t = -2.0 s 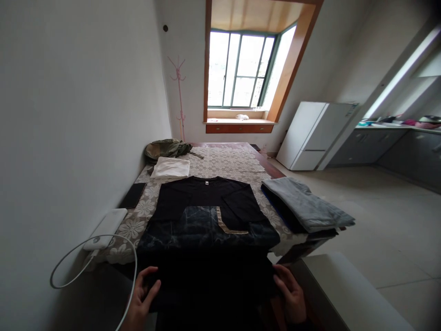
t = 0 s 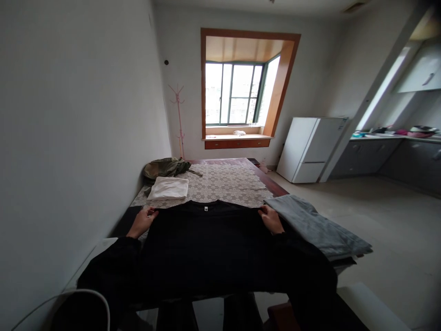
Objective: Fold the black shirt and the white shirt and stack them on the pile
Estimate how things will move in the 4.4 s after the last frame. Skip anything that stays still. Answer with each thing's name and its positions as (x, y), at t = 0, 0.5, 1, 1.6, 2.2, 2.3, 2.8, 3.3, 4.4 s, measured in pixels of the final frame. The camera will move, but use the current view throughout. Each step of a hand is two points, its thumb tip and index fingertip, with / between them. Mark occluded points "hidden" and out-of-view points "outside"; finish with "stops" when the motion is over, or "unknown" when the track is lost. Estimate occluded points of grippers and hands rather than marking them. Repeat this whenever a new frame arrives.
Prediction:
black shirt: (207, 248) (206, 241) (205, 236) (204, 236) (207, 236) (206, 236) (209, 238) (208, 237) (205, 232)
left hand: (160, 211)/(157, 212) (161, 202)/(160, 202) (162, 202)/(161, 202) (150, 239)/(142, 225) (136, 271)/(126, 250) (134, 269)/(126, 251) (135, 287)/(138, 277) (129, 281)/(133, 276) (156, 217)/(154, 216)
right hand: (259, 210)/(258, 209) (249, 201)/(248, 199) (249, 200)/(248, 198) (276, 256)/(277, 254) (285, 267)/(285, 268) (285, 267)/(288, 274) (288, 269)/(290, 266) (290, 270)/(288, 266) (254, 210)/(254, 208)

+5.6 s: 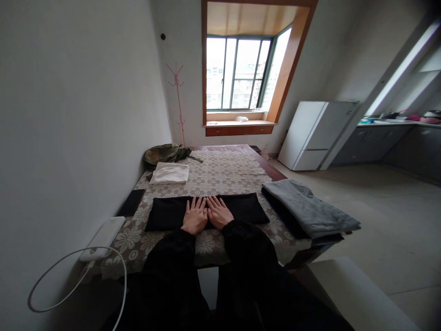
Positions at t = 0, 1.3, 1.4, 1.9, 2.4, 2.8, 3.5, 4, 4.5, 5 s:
left hand: (206, 212)/(206, 199) (200, 209)/(199, 198) (195, 209)/(194, 198) (171, 208)/(170, 199) (192, 210)/(188, 199) (207, 212)/(206, 200) stops
right hand: (208, 211)/(206, 200) (213, 208)/(213, 197) (219, 208)/(219, 197) (246, 206)/(245, 197) (226, 208)/(225, 197) (209, 210)/(207, 199) stops

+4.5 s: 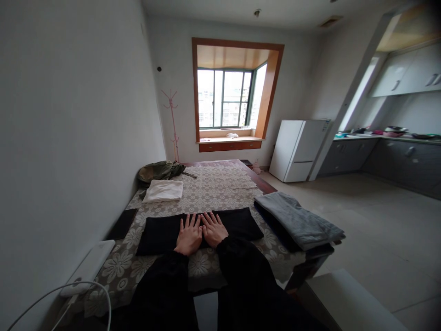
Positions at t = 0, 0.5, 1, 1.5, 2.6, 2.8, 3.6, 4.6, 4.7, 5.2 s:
right hand: (203, 227)/(201, 216) (203, 228)/(201, 216) (203, 227)/(201, 216) (203, 227)/(201, 216) (203, 228)/(201, 216) (203, 228)/(201, 216) (203, 228)/(201, 216) (203, 227)/(201, 216) (203, 227)/(201, 215) (217, 222)/(219, 211)

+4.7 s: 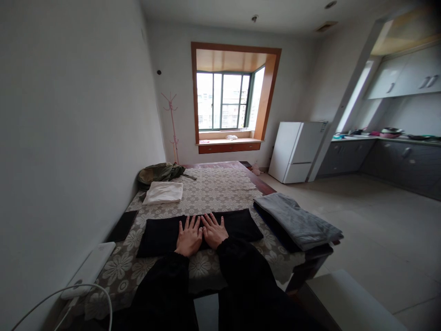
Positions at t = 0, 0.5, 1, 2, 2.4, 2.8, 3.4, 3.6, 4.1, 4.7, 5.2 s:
black shirt: (200, 231) (200, 231) (200, 231) (199, 232) (186, 232) (200, 230) (205, 229) (210, 227) (213, 230) stops
left hand: (201, 230)/(200, 219) (177, 229)/(174, 219) (154, 237)/(140, 229) (154, 236)/(144, 225) (130, 229)/(130, 223) (179, 214)/(179, 201) (215, 266)/(221, 248) (215, 261)/(212, 245) (213, 256)/(209, 246) (205, 256)/(205, 266) (208, 226)/(208, 222)
right hand: (203, 229)/(201, 217) (217, 224)/(219, 213) (230, 222)/(231, 212) (230, 223)/(230, 213) (229, 220)/(223, 219) (214, 212)/(204, 213) (223, 223)/(218, 211) (232, 225)/(226, 211) (234, 225)/(228, 219) (235, 224)/(229, 215) (235, 223)/(229, 215)

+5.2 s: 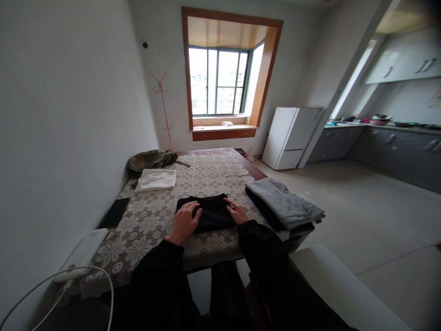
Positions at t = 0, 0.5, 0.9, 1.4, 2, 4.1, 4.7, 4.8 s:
black shirt: (207, 213) (207, 213) (207, 213) (207, 213) (207, 213) (205, 221) (243, 183) (257, 167)
right hand: (227, 206)/(221, 199) (225, 208)/(220, 195) (205, 208)/(207, 198) (205, 208)/(208, 198) (205, 207)/(207, 198) (227, 219)/(225, 210) (255, 175)/(252, 171) (270, 164)/(269, 159)

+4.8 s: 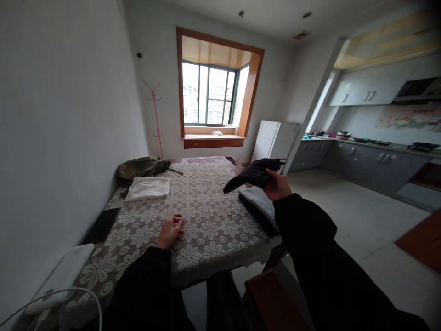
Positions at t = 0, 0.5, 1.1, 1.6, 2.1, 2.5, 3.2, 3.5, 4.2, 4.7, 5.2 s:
black shirt: (254, 175) (269, 195) (272, 197) (273, 198) (269, 197) stops
right hand: (264, 172)/(262, 168) (280, 197)/(272, 196) (286, 201)/(276, 200) (294, 205)/(296, 203) (263, 214)/(261, 201) (266, 215)/(262, 203) (266, 215)/(262, 203) (254, 182)/(252, 182) (248, 194)/(242, 189) (244, 196)/(239, 194) (201, 208)/(198, 203)

